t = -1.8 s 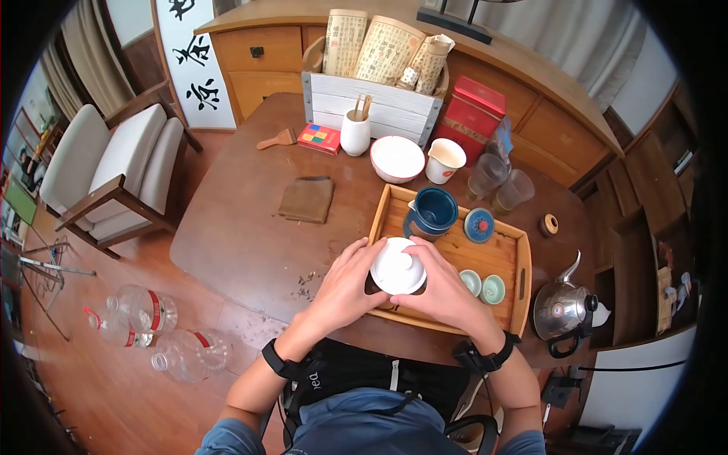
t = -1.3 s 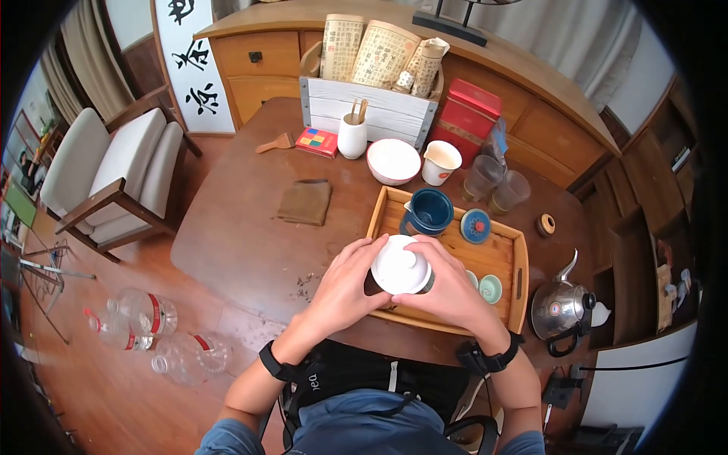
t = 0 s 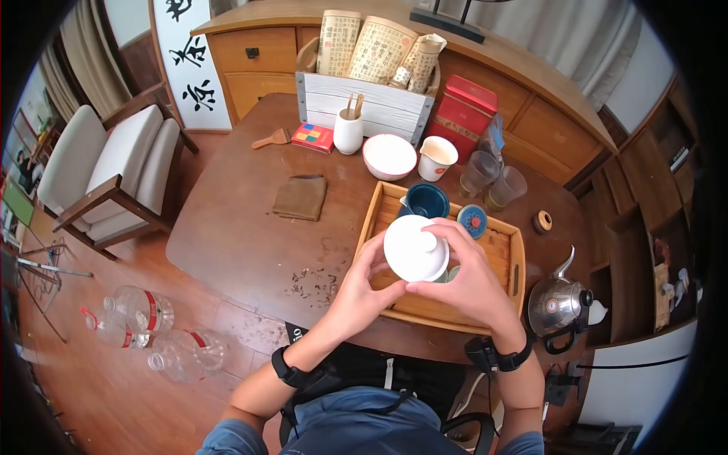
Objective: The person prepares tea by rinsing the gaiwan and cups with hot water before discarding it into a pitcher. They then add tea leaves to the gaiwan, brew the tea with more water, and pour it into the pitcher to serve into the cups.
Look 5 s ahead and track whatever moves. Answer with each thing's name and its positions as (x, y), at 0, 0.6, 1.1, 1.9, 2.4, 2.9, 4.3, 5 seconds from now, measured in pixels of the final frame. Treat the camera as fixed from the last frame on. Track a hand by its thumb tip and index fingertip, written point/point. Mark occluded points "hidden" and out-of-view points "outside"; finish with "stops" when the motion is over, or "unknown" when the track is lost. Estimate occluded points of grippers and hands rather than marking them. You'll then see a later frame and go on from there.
white gaiwan bowl: (416, 254) (429, 253) (428, 253) (429, 252) (441, 242) (460, 227) (467, 209) (470, 201)
white gaiwan lid: (419, 246) (432, 245) (433, 247) (433, 244) (445, 234) (465, 218) (467, 194) (469, 184)
left hand: (406, 284)/(382, 223) (415, 269)/(403, 230) (415, 271)/(401, 238) (416, 268)/(401, 237) (436, 271)/(415, 231) (458, 250)/(437, 219) (473, 222)/(454, 204) (478, 214)/(458, 196)
right hand: (410, 287)/(425, 232) (425, 282)/(438, 231) (432, 258)/(439, 234) (432, 256)/(437, 233) (444, 244)/(447, 224) (465, 222)/(467, 205) (463, 192)/(469, 183) (464, 183)/(472, 171)

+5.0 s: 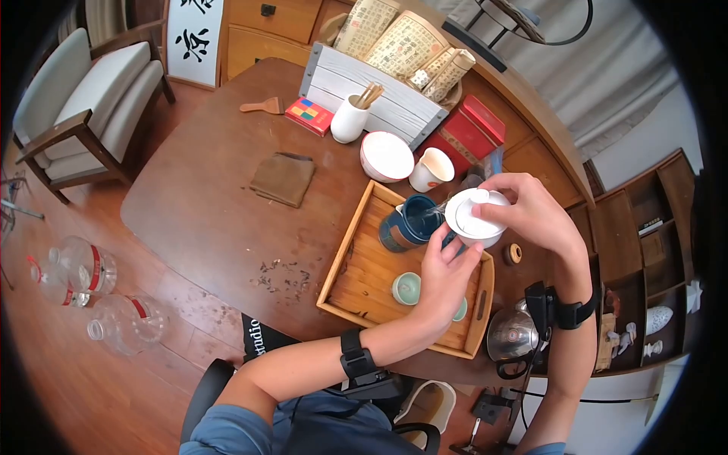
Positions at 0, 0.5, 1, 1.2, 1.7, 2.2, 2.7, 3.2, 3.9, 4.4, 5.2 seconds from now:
white gaiwan bowl: (474, 227) (482, 223) (471, 233) (473, 239) (416, 267) (383, 272) (375, 275) (385, 277) stops
white gaiwan lid: (478, 212) (485, 208) (476, 223) (484, 229) (423, 264) (390, 268) (381, 269) (386, 272) stops
left hand: (479, 242)/(457, 218) (486, 237)/(464, 215) (466, 252)/(444, 221) (462, 263)/(441, 221) (391, 294)/(378, 245) (355, 295)/(347, 250) (346, 297)/(345, 257) (358, 304)/(360, 242) (413, 307)/(436, 284) (411, 299)/(432, 280) (406, 301)/(429, 284)
right hand: (477, 211)/(482, 199) (484, 206)/(488, 194) (477, 224)/(478, 208) (488, 232)/(483, 213) (418, 274)/(425, 252) (383, 276)/(392, 255) (374, 282)/(386, 259) (428, 314)/(442, 282) (445, 321)/(458, 289) (447, 323)/(452, 295) (447, 324)/(450, 299)

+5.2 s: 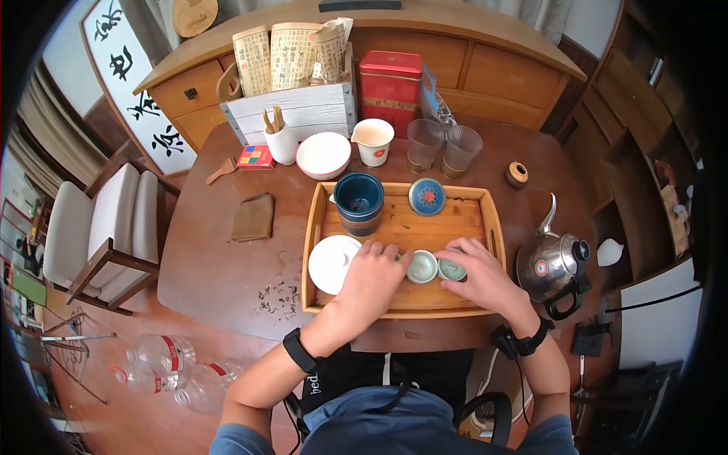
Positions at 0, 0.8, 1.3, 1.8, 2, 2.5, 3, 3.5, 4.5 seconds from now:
blue lid with red knob: (427, 197) (427, 197) (427, 197) (424, 198) (426, 191) (356, 194) (357, 195) (356, 197) (366, 199)
left hand: (391, 279)/(406, 252) (384, 281)/(398, 241) (384, 287)/(383, 240) (342, 267)/(337, 227) (334, 246)/(327, 207) (340, 219)/(330, 187) (341, 219)/(335, 188) (341, 224)/(334, 192) (349, 229)/(342, 203)
right hand: (446, 286)/(439, 258) (452, 287)/(447, 247) (447, 242)/(447, 208) (424, 203)/(430, 191) (426, 194)/(432, 184) (359, 191)/(355, 182) (358, 190)/(354, 185) (357, 195)/(353, 186) (351, 228)/(375, 179)

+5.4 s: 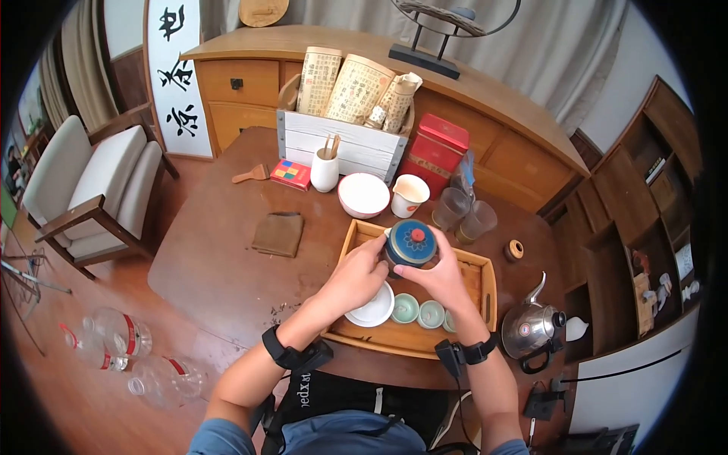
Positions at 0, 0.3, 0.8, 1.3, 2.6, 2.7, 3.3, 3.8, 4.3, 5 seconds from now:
blue ceramic pitcher: (407, 250) (444, 266) (467, 316) (458, 316) stops
blue lid with red knob: (413, 241) (455, 254) (475, 310) (465, 310) stops
left hand: (388, 264)/(389, 234) (424, 302)/(417, 239) (444, 344)/(444, 293) (430, 341)/(434, 295) (425, 335)/(434, 289) (426, 335)/(436, 290) (426, 334)/(435, 289) (426, 332)/(438, 287) (428, 334)/(438, 291) (425, 337)/(434, 296)
right hand: (395, 269)/(414, 228) (430, 287)/(453, 237) (445, 333)/(478, 289) (436, 335)/(469, 290) (437, 333)/(467, 286) (437, 331)/(467, 285) (437, 333)/(466, 286) (439, 333)/(470, 284) (441, 334)/(470, 286) (437, 336)/(465, 290)

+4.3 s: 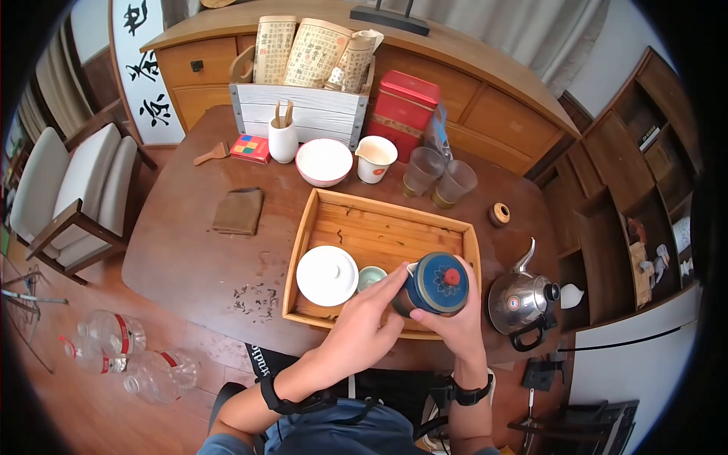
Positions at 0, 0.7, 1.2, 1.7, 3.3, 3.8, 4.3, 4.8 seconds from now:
blue ceramic pitcher: (432, 289) (429, 290) (428, 286) (427, 284) (420, 291) (420, 292) (420, 292) (413, 295)
blue lid with red knob: (442, 282) (439, 283) (437, 279) (437, 276) (430, 284) (430, 285) (431, 286) (423, 288)
right hand: (408, 315)/(443, 257) (405, 316)/(438, 261) (405, 312)/(435, 258) (404, 309)/(435, 254) (396, 317)/(428, 263) unknown

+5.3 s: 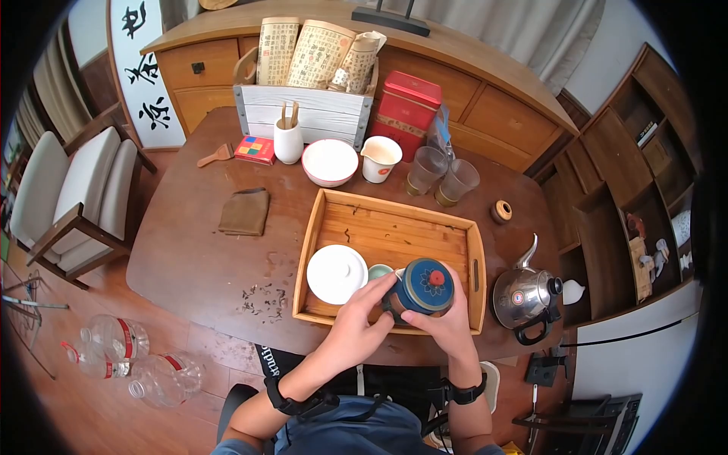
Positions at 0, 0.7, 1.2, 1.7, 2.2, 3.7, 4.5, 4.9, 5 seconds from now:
blue ceramic pitcher: (420, 291) (422, 292) (422, 292) (421, 294) (417, 296) (437, 304) (419, 291) stops
blue lid with red knob: (430, 284) (432, 286) (433, 286) (431, 287) (427, 290) (444, 297) (422, 284) (420, 284) (416, 288)
left hand: (386, 316)/(393, 274) (391, 312)/(396, 276) (392, 314)/(397, 276) (390, 315)/(395, 278) (386, 318)/(391, 280) (420, 335)/(416, 274) (420, 318)/(387, 260) (420, 311)/(388, 262) (421, 315)/(389, 267)

